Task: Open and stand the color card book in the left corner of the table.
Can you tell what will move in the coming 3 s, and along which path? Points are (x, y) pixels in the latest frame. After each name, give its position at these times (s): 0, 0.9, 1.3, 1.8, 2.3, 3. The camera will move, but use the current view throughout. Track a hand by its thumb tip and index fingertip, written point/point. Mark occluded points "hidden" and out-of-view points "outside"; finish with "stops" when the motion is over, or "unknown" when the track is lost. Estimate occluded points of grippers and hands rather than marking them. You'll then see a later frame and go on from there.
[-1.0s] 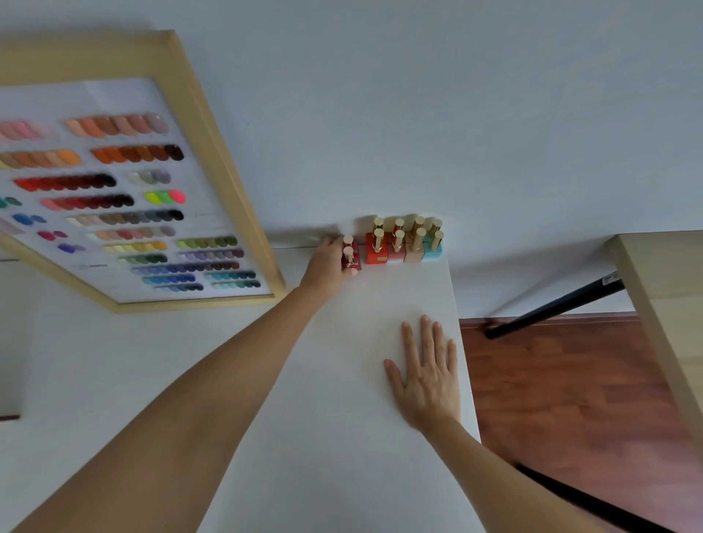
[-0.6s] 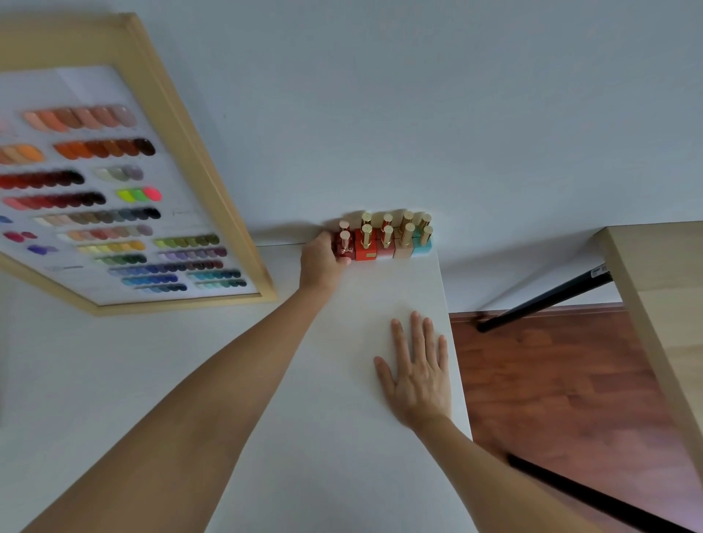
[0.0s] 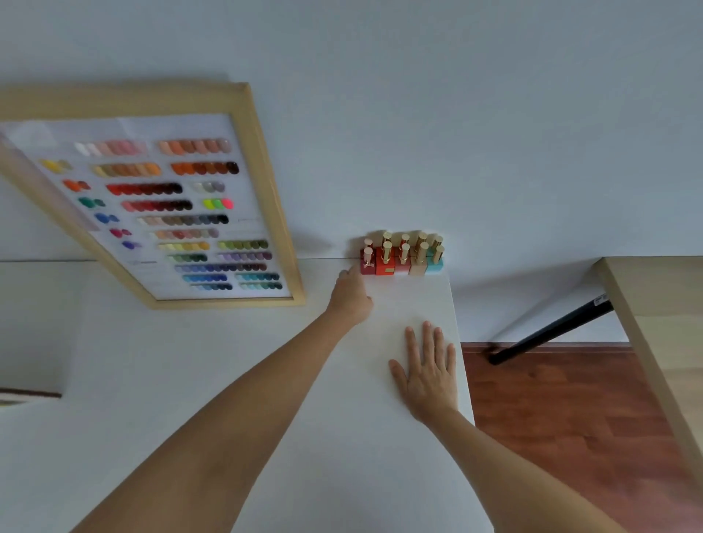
nail color card book with red cover: (24, 397) (24, 397) (27, 356) (78, 326) (111, 242) (125, 246)
left hand: (368, 296)/(358, 277) outside outside outside outside outside
right hand: (396, 359)/(416, 327) outside outside outside outside outside

